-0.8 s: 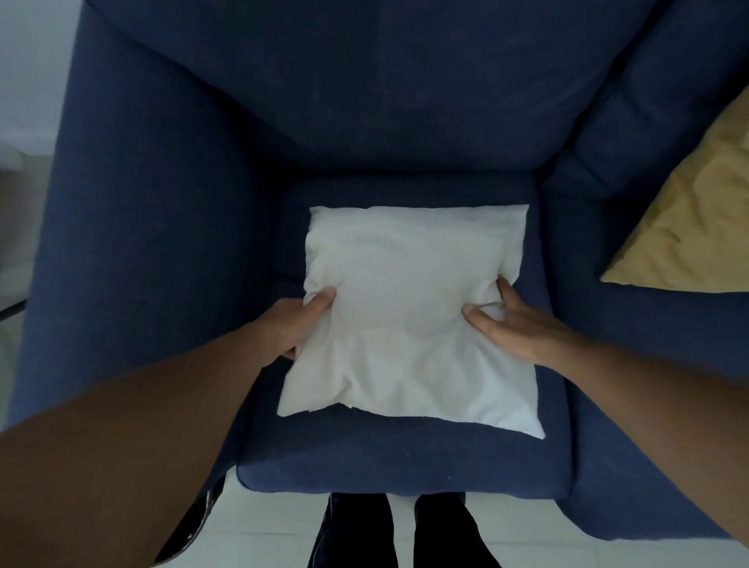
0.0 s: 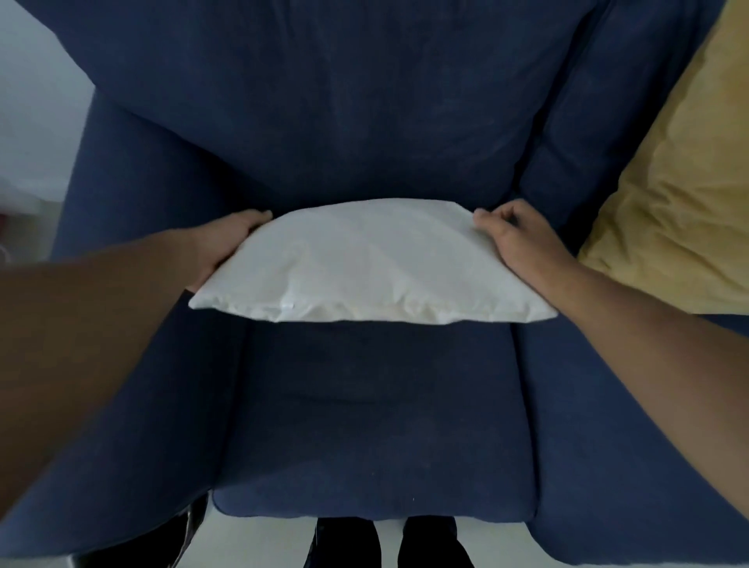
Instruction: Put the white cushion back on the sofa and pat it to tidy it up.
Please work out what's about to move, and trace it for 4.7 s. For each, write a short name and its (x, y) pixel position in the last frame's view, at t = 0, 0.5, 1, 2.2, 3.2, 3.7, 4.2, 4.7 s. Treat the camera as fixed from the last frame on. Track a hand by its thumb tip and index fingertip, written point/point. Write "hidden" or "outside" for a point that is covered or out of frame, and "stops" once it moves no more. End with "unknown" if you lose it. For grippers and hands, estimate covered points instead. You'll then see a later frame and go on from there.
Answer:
white cushion: (374, 263) (372, 180) (373, 166) (375, 168) (372, 171) (372, 171) (371, 159) (369, 145)
left hand: (275, 213)/(286, 252) (241, 96)/(261, 126) (325, 129)/(265, 108) (340, 257)/(333, 209) (326, 310)/(318, 272) unknown
right hand: (474, 207)/(487, 228) (463, 120)/(474, 96) (421, 112)/(421, 108) (373, 242)/(378, 218) (365, 273)/(376, 252) unknown

